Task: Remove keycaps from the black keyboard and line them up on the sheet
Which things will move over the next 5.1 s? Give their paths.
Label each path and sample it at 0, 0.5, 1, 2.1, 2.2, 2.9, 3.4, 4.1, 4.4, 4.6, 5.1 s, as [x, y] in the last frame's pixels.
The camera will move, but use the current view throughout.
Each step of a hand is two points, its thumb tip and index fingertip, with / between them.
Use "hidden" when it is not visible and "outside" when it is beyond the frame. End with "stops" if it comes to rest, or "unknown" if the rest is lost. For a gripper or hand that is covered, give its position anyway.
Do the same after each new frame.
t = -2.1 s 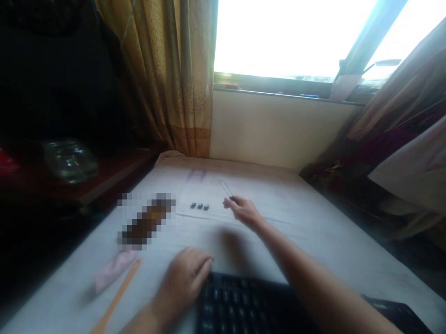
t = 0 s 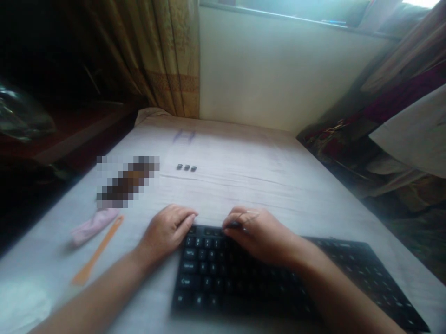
wire keycap puller: [236, 224] [230, 223] [243, 209] [234, 218] [236, 221] [219, 226] [215, 165] [206, 169] [219, 168] [267, 183] [327, 197]
black keyboard: [286, 276] [286, 276] [286, 276] [286, 276] [286, 276] [286, 276] [286, 276] [286, 276] [286, 276] [286, 276] [291, 284]
black keycap: hidden hidden [228, 231] [211, 229] [207, 231] [207, 224] [206, 167] [198, 170] stops
left hand: [192, 217]/[196, 217] [193, 218]/[196, 216] [193, 218]/[197, 216] [209, 235]/[212, 230] [209, 234]/[212, 229] [208, 229]/[213, 225] [200, 218]/[203, 214] [199, 218]/[204, 216] [198, 220]/[204, 217] [197, 222]/[205, 219] [198, 221]/[201, 217]
right hand: [225, 228]/[224, 235] [223, 228]/[223, 233] [232, 215]/[229, 223] [223, 222]/[215, 221] [228, 218]/[218, 217] [214, 230]/[210, 229] [211, 170]/[208, 170] [202, 172]/[200, 171] [215, 173]/[210, 170] [256, 186]/[253, 189] [314, 191]/[305, 198]

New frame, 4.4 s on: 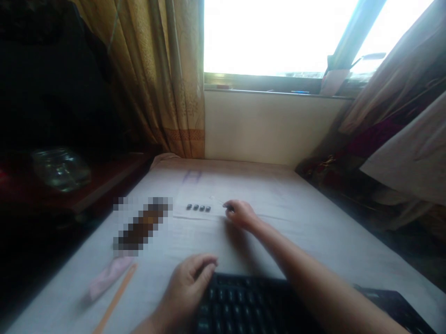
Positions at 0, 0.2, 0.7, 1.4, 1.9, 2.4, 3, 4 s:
wire keycap puller: [229, 208] [278, 224] [342, 241] [334, 240] [254, 228] [222, 249] [211, 262] [226, 241]
black keyboard: [296, 311] [296, 311] outside outside [262, 327] stops
left hand: [213, 268]/[219, 264] [213, 270]/[220, 267] [214, 270]/[215, 265] [178, 264]/[177, 261] [187, 246]/[190, 248] [186, 247]/[191, 251] [187, 249]/[191, 253] [199, 269]/[199, 255]
right hand: [226, 213]/[221, 209] [267, 227]/[265, 231] [327, 234]/[320, 240] [323, 221]/[316, 235] [239, 232]/[242, 240] [216, 260]/[214, 263] [207, 272]/[207, 276] [216, 248]/[216, 252]

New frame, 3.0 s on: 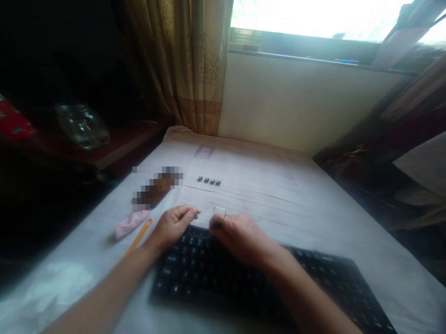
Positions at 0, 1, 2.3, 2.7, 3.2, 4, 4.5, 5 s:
wire keycap puller: [217, 224] [235, 207] [220, 223] [237, 182] [228, 182] [260, 177] [273, 204] [247, 219]
black keycap: hidden [219, 224] [210, 223] [231, 183] [223, 183] stops
left hand: [196, 211]/[199, 215] [206, 227]/[207, 217] [207, 221]/[214, 220] [191, 206]/[195, 207] [191, 207]/[197, 211] [191, 209]/[196, 214] stops
right hand: [213, 231]/[213, 234] [225, 211]/[224, 215] [214, 223]/[209, 222] [234, 185]/[230, 184] [226, 184]/[223, 184] [251, 172]/[245, 183] [257, 204]/[257, 212] [238, 226]/[236, 226]

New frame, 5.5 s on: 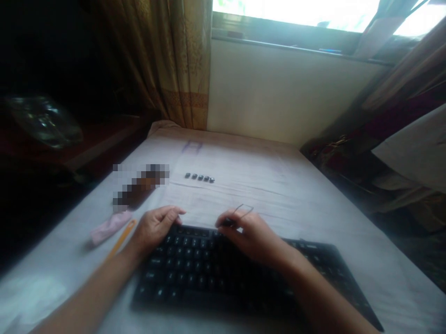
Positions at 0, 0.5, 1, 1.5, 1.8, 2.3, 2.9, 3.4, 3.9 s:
wire keycap puller: [229, 222] [228, 224] [230, 224] [231, 219] [230, 220] [233, 225] [227, 223] [238, 209] [239, 206]
right hand: [221, 228]/[216, 230] [219, 229]/[215, 233] [219, 228]/[216, 233] [220, 225]/[218, 228] [221, 224]/[219, 228] [221, 229]/[216, 234] [219, 228]/[216, 230] [227, 212]/[225, 217] [225, 210]/[226, 214]

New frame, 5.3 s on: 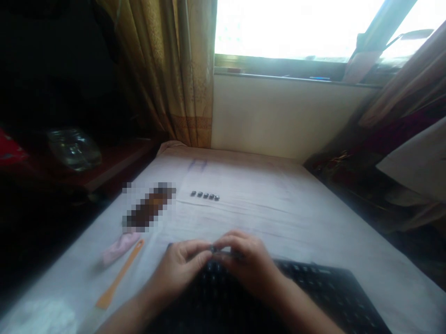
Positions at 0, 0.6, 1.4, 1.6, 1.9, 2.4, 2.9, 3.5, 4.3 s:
wire keycap puller: [233, 252] [236, 198] [228, 196] [229, 194] [227, 194] [223, 194] [231, 195] [232, 195] [256, 232]
black keycap: [213, 250] [229, 199] [223, 197] stops
left hand: [213, 253]/[220, 250] [178, 221]/[183, 225] [177, 223]/[181, 228] [176, 224]/[181, 228] [177, 223]/[181, 228] [176, 224]/[181, 229] [177, 224]/[181, 228] [177, 224]/[181, 229] [181, 228]/[183, 235]
right hand: [215, 254]/[213, 252] [232, 200]/[228, 200] [224, 199]/[222, 196] [225, 198]/[223, 193] [222, 198]/[221, 193] [218, 197]/[218, 195] [227, 200]/[225, 196] [228, 198]/[227, 196] [241, 237]/[243, 237]

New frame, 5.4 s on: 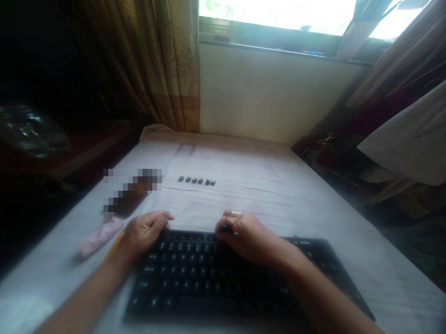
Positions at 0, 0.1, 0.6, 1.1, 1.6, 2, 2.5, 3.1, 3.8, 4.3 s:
wire keycap puller: [227, 227] [225, 225] [230, 224] [236, 211] [229, 223] [222, 232] [216, 239] [227, 179] [225, 179] [268, 183]
black keycap: hidden hidden hidden [216, 229] [207, 235] [203, 233] [201, 236] [219, 183] stops
left hand: [167, 215]/[170, 222] [167, 215]/[170, 222] [168, 216]/[172, 220] [179, 224]/[179, 220] [204, 243]/[207, 239] [204, 241]/[202, 235] [204, 241]/[203, 235] [155, 202]/[160, 207] [157, 204]/[162, 209] [162, 208]/[165, 212]
right hand: [220, 232]/[219, 239] [220, 232]/[220, 239] [222, 231]/[220, 236] [224, 217]/[222, 222] [216, 229]/[211, 233] [215, 235]/[210, 232] [215, 236]/[204, 235] [222, 184]/[219, 182] [222, 184]/[219, 179] [264, 167]/[250, 186]

